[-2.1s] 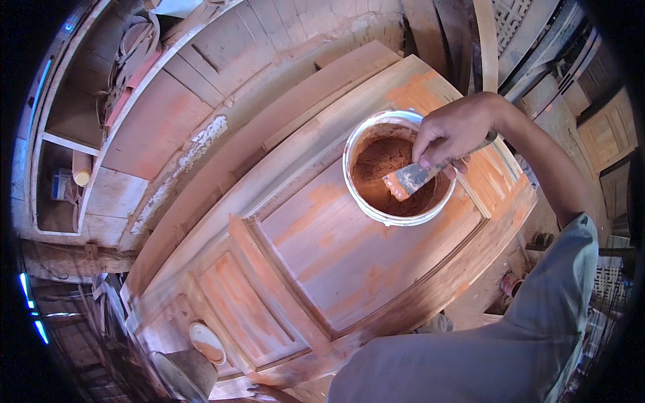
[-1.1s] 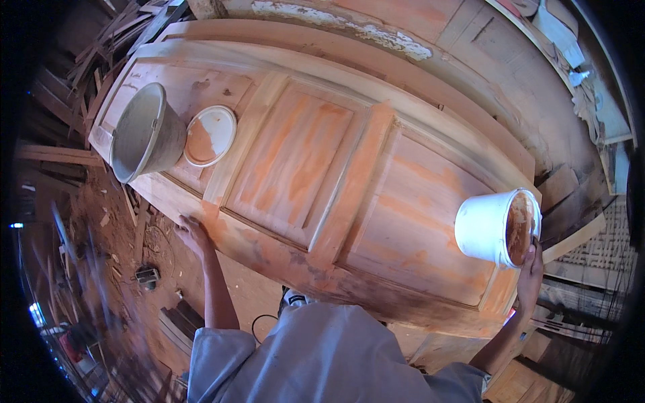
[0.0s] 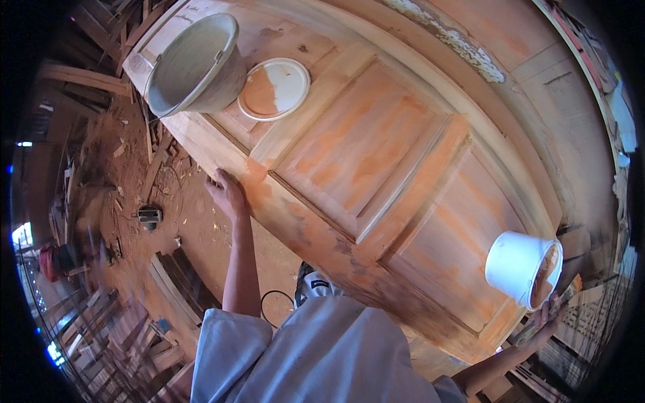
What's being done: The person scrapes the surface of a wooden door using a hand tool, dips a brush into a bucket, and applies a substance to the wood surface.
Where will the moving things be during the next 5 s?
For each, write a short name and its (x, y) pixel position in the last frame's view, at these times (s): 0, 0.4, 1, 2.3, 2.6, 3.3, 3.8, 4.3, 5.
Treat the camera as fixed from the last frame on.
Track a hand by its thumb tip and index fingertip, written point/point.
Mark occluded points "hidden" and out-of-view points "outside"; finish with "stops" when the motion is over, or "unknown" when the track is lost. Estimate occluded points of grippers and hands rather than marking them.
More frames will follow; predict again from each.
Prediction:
metal putty knife: (562, 300) (453, 243) (357, 197) (342, 179) (340, 180) (407, 209) (445, 282) (445, 270) (408, 235)
left hand: (215, 173)/(211, 174) (216, 173)/(216, 174) (216, 176)/(213, 175) (219, 170)/(213, 170) (218, 170)/(212, 170) (221, 171)/(212, 171) (221, 170)/(213, 172) (221, 177)/(217, 176) (229, 142)/(224, 130)
right hand: (563, 304)/(561, 288) (472, 231)/(447, 225) (356, 207)/(352, 183) (343, 187)/(336, 173) (341, 188)/(335, 178) (400, 216)/(393, 200) (465, 274)/(448, 263) (466, 256)/(449, 249) (425, 225)/(416, 212)

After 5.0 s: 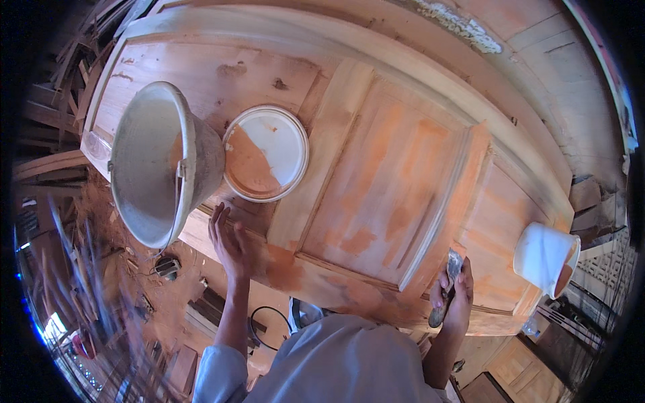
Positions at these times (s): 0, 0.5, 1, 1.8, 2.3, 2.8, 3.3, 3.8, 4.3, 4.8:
metal putty knife: (450, 281) (374, 218) (363, 210) (378, 202) (394, 196) (411, 187) (373, 208) (374, 244) (371, 225) (436, 298)
left hand: (237, 222)/(224, 207) (217, 232)/(212, 218) (216, 229)/(220, 219) (217, 227)/(221, 219) (218, 225)/(220, 217) (219, 223)/(221, 215) (220, 222)/(222, 214) (220, 220)/(221, 212) (219, 219)/(220, 211) (218, 218)/(218, 208)
right hand: (464, 273)/(453, 253) (375, 237)/(364, 208) (366, 228)/(353, 202) (379, 214)/(371, 192) (393, 204)/(387, 184) (404, 192)/(399, 173) (364, 202)/(369, 197) (361, 245)/(360, 225) (356, 223)/(359, 215) (440, 290)/(434, 265)

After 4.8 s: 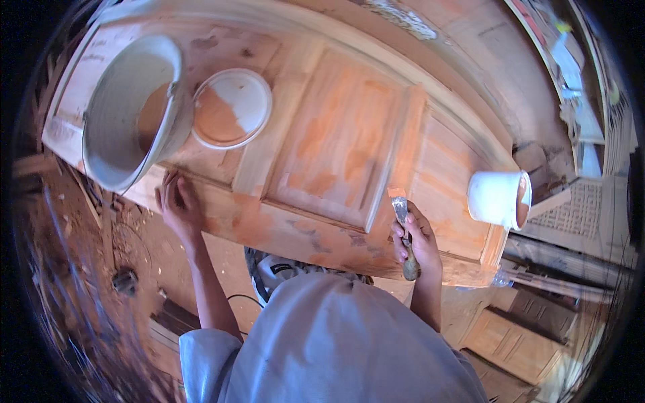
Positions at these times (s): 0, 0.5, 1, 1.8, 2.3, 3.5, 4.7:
metal putty knife: (404, 227) (440, 246) (445, 236) (389, 199) (392, 189) (400, 167) (404, 266)
left hand: (180, 181)/(179, 174) (172, 180)/(169, 171) (240, 222)/(234, 212) (267, 298)/(267, 297) (266, 292)/(265, 291) (268, 271)/(266, 268) (163, 259)/(165, 248)
right hand: (407, 215)/(394, 198) (453, 240)/(438, 238) (457, 227)/(444, 224) (389, 208)/(380, 192) (394, 198)/(385, 183) (399, 168)/(396, 159) (417, 249)/(401, 255)

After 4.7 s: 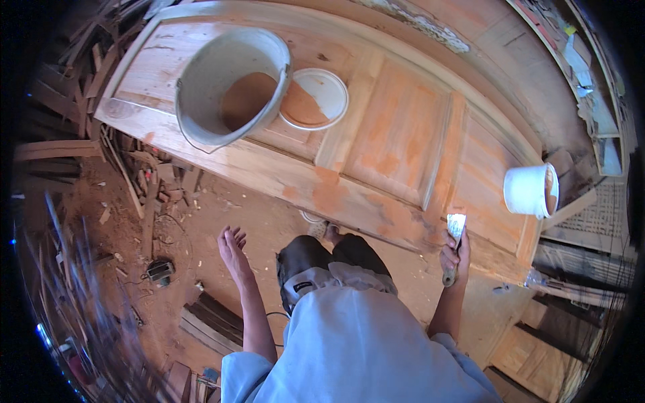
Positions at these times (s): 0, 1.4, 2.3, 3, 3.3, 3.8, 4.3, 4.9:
metal putty knife: (453, 242) (396, 199) (373, 200) (365, 192) (342, 183) (317, 143) (309, 122) (309, 107)
round white lid with orange filler: (313, 99) (313, 99) (270, 66) (196, 56) (192, 51) stops
left hand: (227, 232)/(227, 225) (179, 113)/(153, 114) (267, 106)/(269, 95) (186, 82)/(184, 76) (176, 98)/(174, 87) (134, 129)/(132, 127) (137, 124)/(136, 122) (138, 121)/(138, 121)
right hand: (464, 226)/(451, 231) (414, 187)/(396, 188) (394, 194)/(377, 189) (385, 184)/(365, 182) (362, 175)/(342, 181) (308, 146)/(324, 134) (304, 132)/(318, 117) (303, 120)/(315, 103)

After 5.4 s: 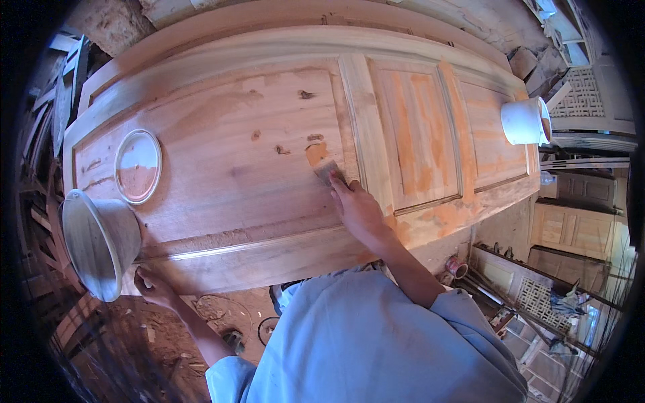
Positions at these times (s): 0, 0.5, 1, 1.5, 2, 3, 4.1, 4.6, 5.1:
metal putty knife: (334, 179) (322, 149) (316, 151) (313, 144) (345, 160) (339, 157) (323, 154) (334, 158) (360, 151)
right hand: (334, 193)/(331, 171) (327, 158)/(323, 147) (322, 169)/(319, 148) (324, 155)/(316, 142) (342, 165)/(336, 151) (337, 159)/(331, 147) (326, 165)/(324, 143) (331, 167)/(326, 150) (360, 155)/(349, 145)

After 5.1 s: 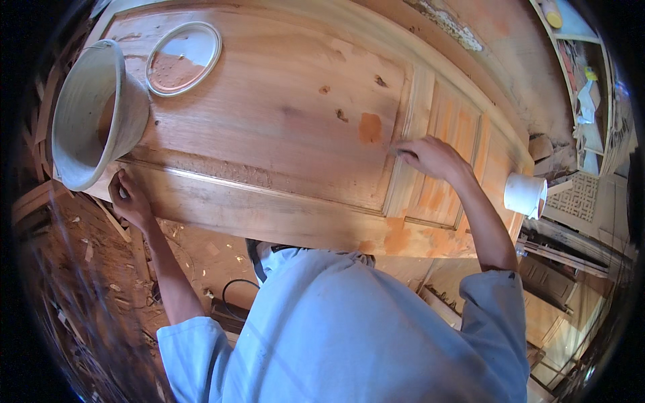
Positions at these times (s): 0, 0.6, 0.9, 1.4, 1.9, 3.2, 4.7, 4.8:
metal putty knife: (402, 151) (383, 163) (365, 137) (390, 130) (386, 121) (373, 154) (406, 143) (402, 142)
right hand: (401, 154)/(393, 142) (386, 170)/(383, 151) (373, 147)/(362, 133) (391, 138)/(382, 121) (390, 132)/(382, 118) (383, 166)/(376, 150) (409, 153)/(401, 140) (405, 153)/(396, 139)

